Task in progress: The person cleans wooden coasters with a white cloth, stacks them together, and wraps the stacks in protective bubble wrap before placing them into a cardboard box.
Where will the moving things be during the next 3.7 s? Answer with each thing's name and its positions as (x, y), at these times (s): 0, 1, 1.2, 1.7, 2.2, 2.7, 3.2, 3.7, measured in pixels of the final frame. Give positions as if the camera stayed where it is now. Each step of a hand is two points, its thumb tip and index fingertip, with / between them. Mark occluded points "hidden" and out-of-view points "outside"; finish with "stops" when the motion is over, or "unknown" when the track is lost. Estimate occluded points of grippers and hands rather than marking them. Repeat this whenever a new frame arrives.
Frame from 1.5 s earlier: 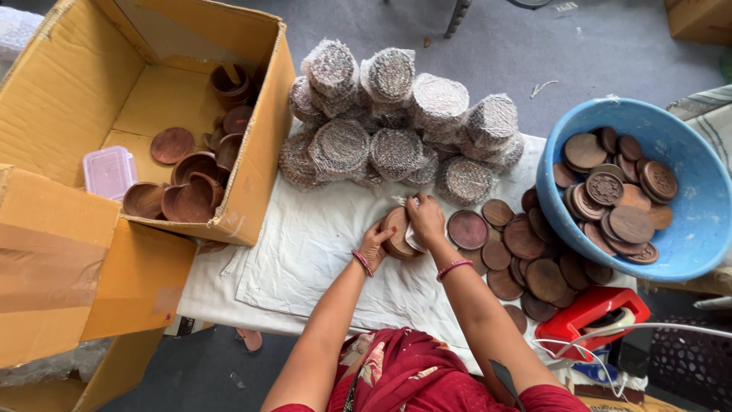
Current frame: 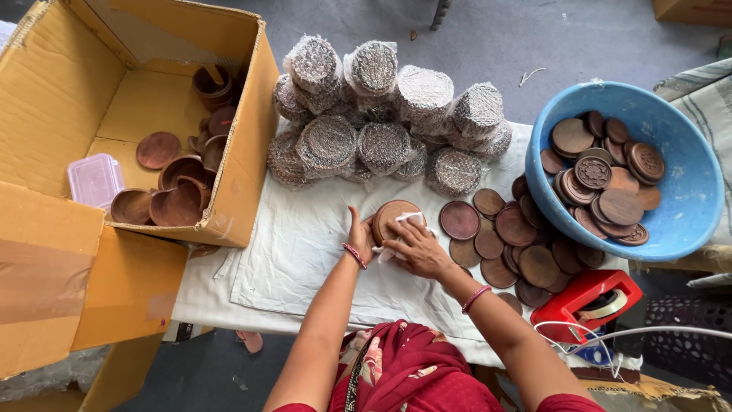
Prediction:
small white cleaning cloth: (404, 225) (409, 230) (407, 229) (402, 218) (403, 221) (398, 230) (432, 230) (393, 218)
left hand: (348, 206)/(387, 211) (385, 214)/(384, 210) (385, 216)/(385, 213) (347, 209)/(380, 207) (350, 207)/(388, 214) (381, 215)/(386, 210) (406, 245)/(399, 221) (390, 259)/(377, 211)
right hand: (393, 260)/(386, 240) (411, 229)/(424, 217) (411, 223)/(421, 208) (363, 221)/(368, 213) (377, 250)/(367, 229) (397, 193)/(402, 194) (438, 221)/(451, 210) (370, 231)/(377, 214)

